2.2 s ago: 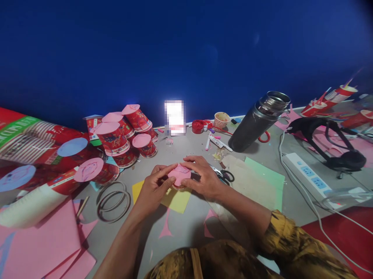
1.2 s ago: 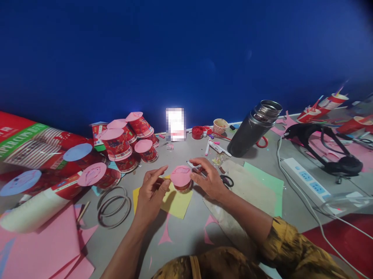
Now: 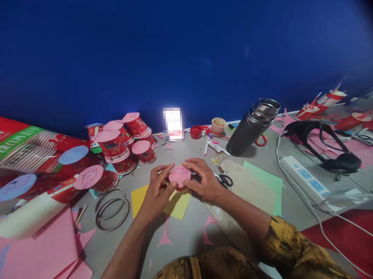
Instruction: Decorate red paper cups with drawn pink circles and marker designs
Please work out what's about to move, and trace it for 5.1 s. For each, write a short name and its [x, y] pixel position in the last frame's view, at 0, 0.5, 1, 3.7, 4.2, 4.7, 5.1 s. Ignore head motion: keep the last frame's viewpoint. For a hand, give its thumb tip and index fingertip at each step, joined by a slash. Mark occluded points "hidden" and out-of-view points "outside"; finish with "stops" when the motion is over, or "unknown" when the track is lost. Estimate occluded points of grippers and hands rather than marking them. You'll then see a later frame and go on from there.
red paper cup topped with pink circle: [180, 178] [180, 178] [180, 179] [101, 116] [99, 115] [103, 116] [103, 116]
left hand: [175, 179]/[175, 164] [176, 180]/[176, 168] [183, 188]/[171, 164] [109, 117]/[102, 109] [102, 118]/[95, 113] [63, 206]/[77, 214] [145, 216]/[147, 208]

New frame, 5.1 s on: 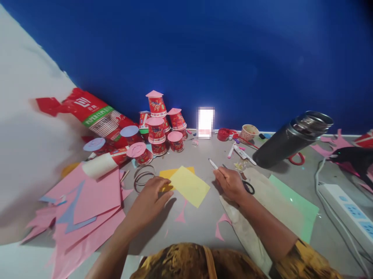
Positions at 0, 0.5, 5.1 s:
left hand: [171, 190]/[172, 185] [122, 210]/[121, 202] unknown

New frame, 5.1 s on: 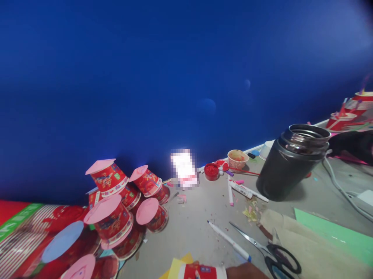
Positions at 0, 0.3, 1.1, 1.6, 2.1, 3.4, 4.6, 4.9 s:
red paper cup with white rim: hidden hidden [216, 258] [218, 247] [223, 235] [224, 230] [234, 209] [227, 238]

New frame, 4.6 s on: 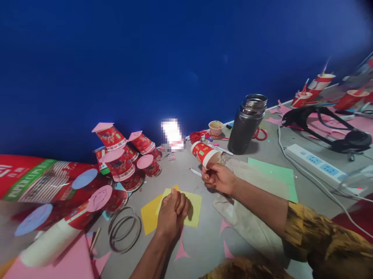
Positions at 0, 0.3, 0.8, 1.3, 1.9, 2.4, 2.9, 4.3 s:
red paper cup with white rim: [205, 154] [197, 168] [200, 160] [190, 178] [171, 187] [172, 188] [173, 188] [169, 184]
white marker with red tip: [223, 150] [223, 150] [223, 150] [223, 150] [223, 150] [223, 150] [223, 150] [215, 147]
left hand: [180, 187]/[179, 206] [186, 179]/[185, 173] [190, 188]/[185, 193] [178, 186]/[177, 174] [174, 180]/[172, 179] unknown
right hand: [201, 163]/[205, 172] [197, 174]/[202, 180] [200, 170]/[206, 177] [197, 182]/[198, 181] [192, 198]/[192, 202] unknown

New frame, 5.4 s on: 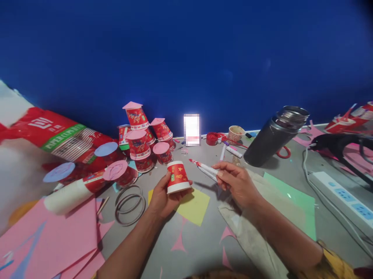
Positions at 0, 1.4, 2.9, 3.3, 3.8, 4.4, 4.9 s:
red paper cup with white rim: [178, 177] [183, 183] stops
white marker with red tip: [209, 169] [213, 186] [206, 191] stops
left hand: [172, 171]/[182, 169] [179, 176]/[184, 171] [181, 177]/[185, 173] stops
right hand: [216, 172]/[213, 170] [208, 187]/[208, 188] [207, 191]/[204, 194] stops

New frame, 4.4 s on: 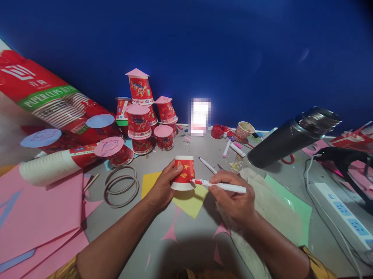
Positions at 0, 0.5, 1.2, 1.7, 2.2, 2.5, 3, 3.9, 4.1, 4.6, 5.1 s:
white marker with red tip: [219, 185] [218, 187] [217, 190] [217, 189] [219, 186] [218, 187] [218, 193] [216, 196] [219, 196] [219, 199] [219, 200]
right hand: [213, 185]/[209, 187] [213, 186]/[210, 190] [210, 187]/[209, 193] [211, 186]/[209, 192] [212, 185]/[210, 190] [211, 184]/[210, 189] [211, 189]/[207, 193] [209, 194]/[204, 195] [210, 193]/[205, 196] [209, 196]/[205, 197] [209, 197]/[206, 198]

